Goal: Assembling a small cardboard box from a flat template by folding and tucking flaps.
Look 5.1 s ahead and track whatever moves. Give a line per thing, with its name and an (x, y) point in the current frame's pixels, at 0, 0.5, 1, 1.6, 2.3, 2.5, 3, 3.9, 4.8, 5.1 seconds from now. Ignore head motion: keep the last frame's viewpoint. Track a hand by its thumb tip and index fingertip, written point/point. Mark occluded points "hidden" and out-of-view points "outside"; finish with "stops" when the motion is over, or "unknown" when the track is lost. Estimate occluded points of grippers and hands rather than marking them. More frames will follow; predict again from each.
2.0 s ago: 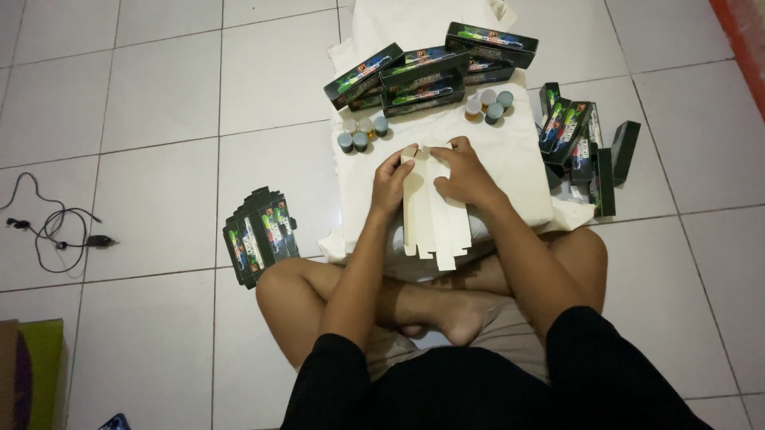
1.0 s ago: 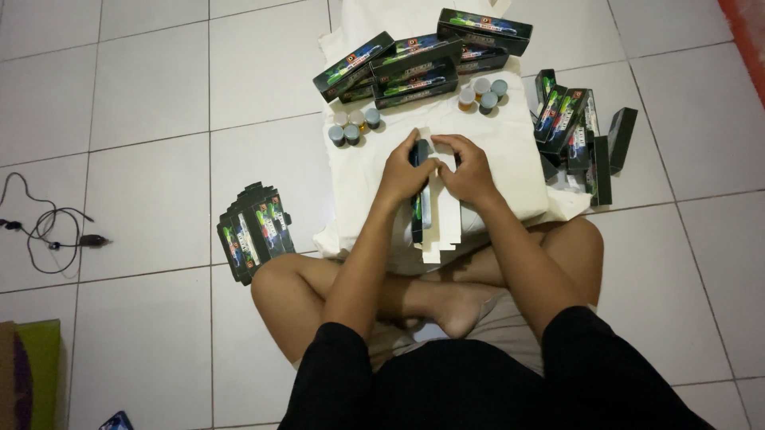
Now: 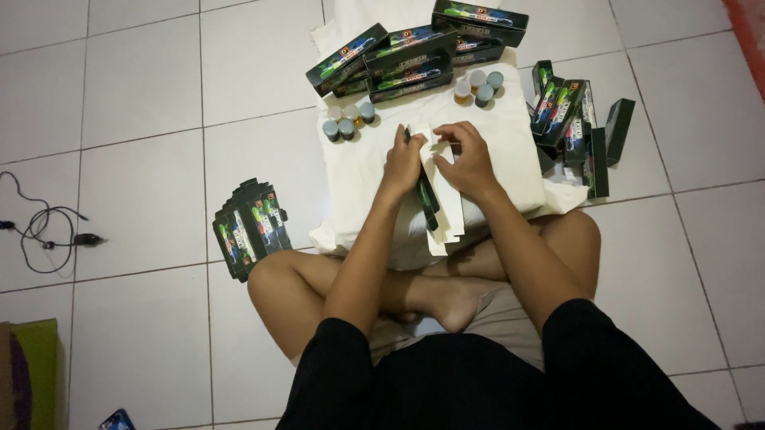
black printed cardboard box with white interior: (439, 191) (432, 193) (428, 195) (429, 198) (427, 200) (427, 200) (433, 202) (420, 186) (413, 167) (410, 167)
left hand: (419, 135)/(400, 126) (427, 137)/(418, 125) (430, 140)/(418, 127) (426, 152)/(414, 140) (427, 154)/(419, 135) (425, 151)/(417, 134) (430, 154)/(424, 133) (389, 139)/(401, 131) (377, 202)/(371, 183) (370, 193)/(362, 178)
right hand: (435, 159)/(436, 134) (434, 136)/(439, 131) (431, 137)/(437, 136) (429, 145)/(428, 138) (429, 142)/(427, 138) (428, 144)/(431, 140) (434, 144)/(434, 146) (454, 149)/(457, 148) (398, 219)/(393, 198) (389, 212)/(389, 204)

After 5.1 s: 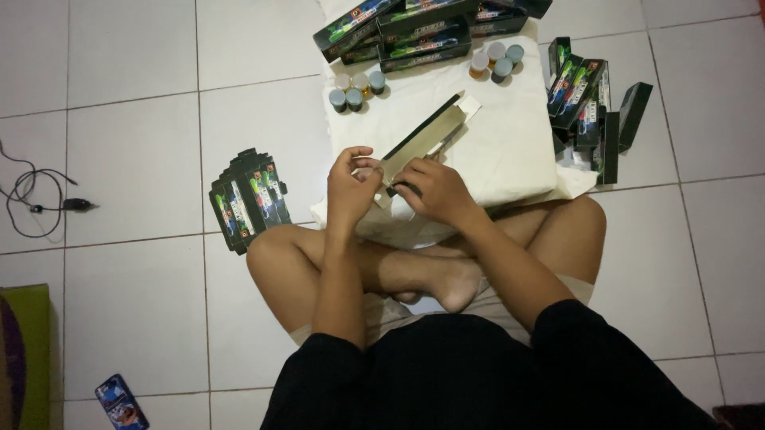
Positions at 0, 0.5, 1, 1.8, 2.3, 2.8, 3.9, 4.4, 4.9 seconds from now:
black printed cardboard box with white interior: (422, 143) (427, 144) (427, 138) (426, 137) (421, 138) (416, 135) (434, 129) stops
left hand: (379, 169)/(371, 153) (383, 178)/(372, 158) (392, 180)/(395, 187) (388, 203)/(399, 192) (391, 182)/(400, 168) (396, 190)/(404, 170) (401, 176)/(410, 157) (401, 177)/(392, 149) (398, 175)/(396, 164)
right hand: (399, 190)/(399, 181) (398, 184)/(403, 179) (397, 195)/(402, 178) (411, 188)/(408, 177) (415, 190)/(411, 181) (414, 190)/(413, 182) (419, 185)/(420, 165) stops

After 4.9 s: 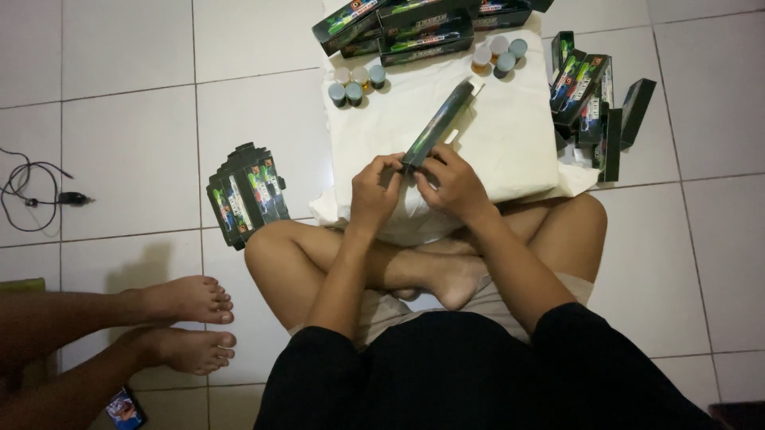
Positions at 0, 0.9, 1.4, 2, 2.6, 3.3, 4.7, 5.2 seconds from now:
left hand: (398, 171)/(396, 160) (412, 174)/(391, 152) (410, 175)/(390, 150) (408, 176)/(392, 152) (409, 174)/(389, 149) (407, 172)/(391, 154) (394, 154)/(380, 130) (392, 153)/(376, 128)
right hand: (418, 176)/(417, 161) (482, 133)/(496, 126) (480, 125)/(483, 123) (486, 119)/(487, 112) (485, 122)/(484, 112) (480, 119)/(492, 103) (474, 126)/(479, 107) (484, 124)/(477, 118)

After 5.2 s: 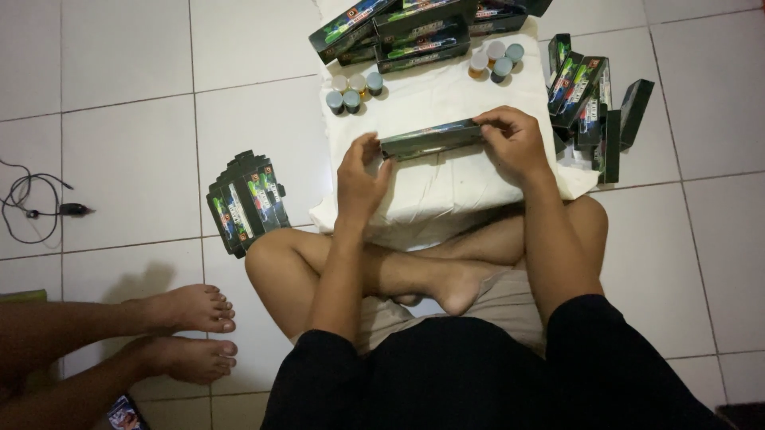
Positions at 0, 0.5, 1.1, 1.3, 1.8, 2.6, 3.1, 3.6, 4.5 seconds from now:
left hand: (391, 161)/(374, 135) (390, 153)/(379, 139) (394, 162)/(389, 149) stops
right hand: (483, 129)/(476, 124) (471, 138)/(474, 127) (468, 150)/(469, 138) stops

